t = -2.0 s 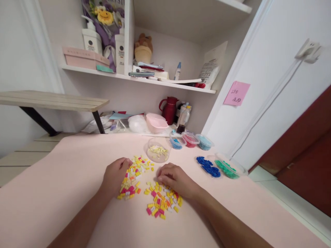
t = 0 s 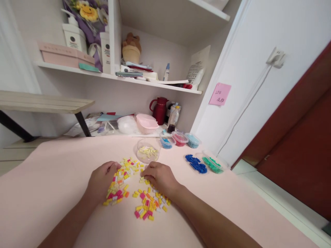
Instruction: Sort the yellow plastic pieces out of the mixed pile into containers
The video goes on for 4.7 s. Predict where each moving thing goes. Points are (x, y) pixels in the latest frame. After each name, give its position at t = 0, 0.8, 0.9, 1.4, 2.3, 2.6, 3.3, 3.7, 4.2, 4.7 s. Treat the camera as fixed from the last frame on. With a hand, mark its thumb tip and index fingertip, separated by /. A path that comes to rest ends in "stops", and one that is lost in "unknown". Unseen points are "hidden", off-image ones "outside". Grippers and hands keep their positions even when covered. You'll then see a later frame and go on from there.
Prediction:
small pale yellow plastic piece: (142, 178) (163, 156) (163, 156) (162, 156) (149, 163) (148, 166) (146, 174) (145, 179) (144, 171) hidden
right hand: (147, 178)/(141, 178) (164, 158)/(163, 157) (164, 158)/(163, 158) (164, 157)/(163, 159) (152, 162)/(151, 167) (146, 175)/(141, 176) (144, 185)/(141, 185) (144, 181)/(143, 181) (146, 171)/(144, 171) (158, 142)/(153, 136)

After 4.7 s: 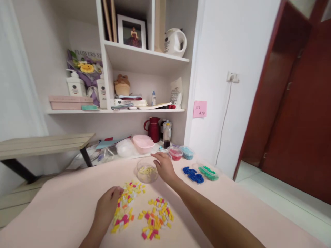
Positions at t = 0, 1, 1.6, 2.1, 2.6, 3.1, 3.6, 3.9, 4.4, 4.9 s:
small pale yellow plastic piece: hidden hidden (142, 201) (147, 177) hidden hidden hidden hidden hidden hidden
right hand: (155, 161)/(150, 157) (151, 194)/(147, 198) (145, 201)/(140, 203) (150, 177)/(148, 178) (140, 204)/(130, 204) (140, 223)/(128, 226) (145, 212)/(132, 209) (139, 229)/(129, 229) (135, 231)/(129, 236) (133, 234)/(123, 237)

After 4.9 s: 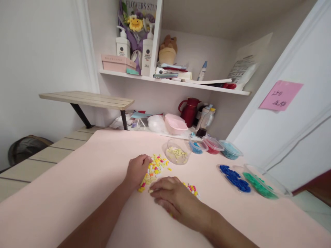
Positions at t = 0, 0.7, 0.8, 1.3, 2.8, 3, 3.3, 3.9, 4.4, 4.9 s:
small pale yellow plastic piece: hidden hidden hidden hidden hidden hidden hidden (159, 186) (183, 160) hidden
left hand: (149, 159)/(153, 163) (150, 157)/(152, 162) (151, 157)/(152, 162) (143, 148)/(149, 156) (145, 147)/(149, 159) (146, 148)/(150, 160) (148, 151)/(150, 160) stops
right hand: (160, 201)/(149, 198) (193, 164)/(184, 157) (192, 165)/(182, 160) (161, 202)/(151, 182) (167, 181)/(162, 177) (162, 194)/(160, 180) (169, 191)/(159, 182) (165, 188)/(159, 190) (186, 159)/(182, 160) (178, 169)/(168, 164)

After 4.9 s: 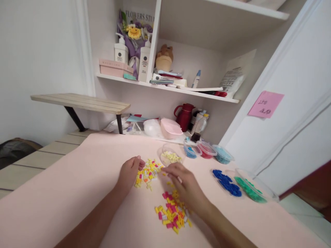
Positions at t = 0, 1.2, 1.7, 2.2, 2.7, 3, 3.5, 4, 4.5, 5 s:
small pale yellow plastic piece: hidden (155, 191) (158, 189) (186, 156) (185, 172) (183, 175) (181, 159) hidden hidden hidden
small pale yellow plastic piece: hidden hidden (150, 192) (150, 192) (150, 192) (150, 192) (150, 192) (150, 192) (155, 193) (158, 191)
right hand: (172, 174)/(162, 169) (162, 191)/(154, 189) (164, 189)/(161, 189) (188, 154)/(188, 147) (193, 166)/(189, 162) (188, 175)/(184, 174) (182, 158)/(178, 154) (159, 198)/(149, 188) (158, 194)/(153, 194) (161, 194)/(160, 193)

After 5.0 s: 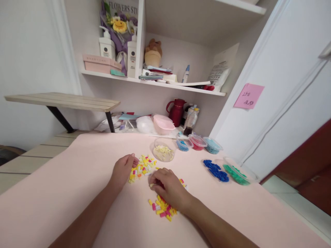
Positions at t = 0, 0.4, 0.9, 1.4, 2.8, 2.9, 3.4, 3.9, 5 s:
small pale yellow plastic piece: (151, 185) (153, 181) (155, 179) (152, 185) (165, 160) (168, 145) hidden hidden hidden
small pale yellow plastic piece: (150, 187) (150, 187) (150, 187) (153, 186) (166, 160) (169, 145) hidden hidden hidden
left hand: (136, 154)/(138, 163) (136, 154)/(138, 163) (136, 154)/(138, 163) (137, 153)/(138, 162) (136, 155)/(138, 163) (136, 154)/(138, 163) (133, 153)/(136, 161) (131, 155)/(135, 155) (130, 179)/(124, 164)
right hand: (154, 187)/(153, 187) (155, 183)/(154, 185) (157, 180)/(153, 182) (155, 186)/(152, 188) (167, 162)/(166, 162) (171, 148)/(169, 149) (176, 142)/(170, 134) (186, 159)/(181, 160) (174, 177)/(165, 171)

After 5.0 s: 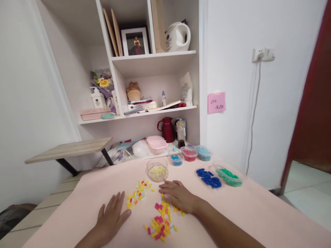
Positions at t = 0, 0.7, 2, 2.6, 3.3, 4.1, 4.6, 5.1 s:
pile of mixed small plastic pieces: (139, 193) (150, 188) (145, 191) stops
left hand: (128, 210)/(123, 195) (144, 183)/(141, 177) (126, 180)/(134, 183) (130, 180)/(136, 185) (131, 180)/(136, 186) stops
right hand: (165, 197)/(158, 193) (168, 189)/(164, 199) (145, 214)/(136, 215) (160, 199)/(150, 204) (159, 201)/(150, 206) (151, 207)/(144, 208) (147, 215)/(140, 210) (147, 211)/(143, 216)

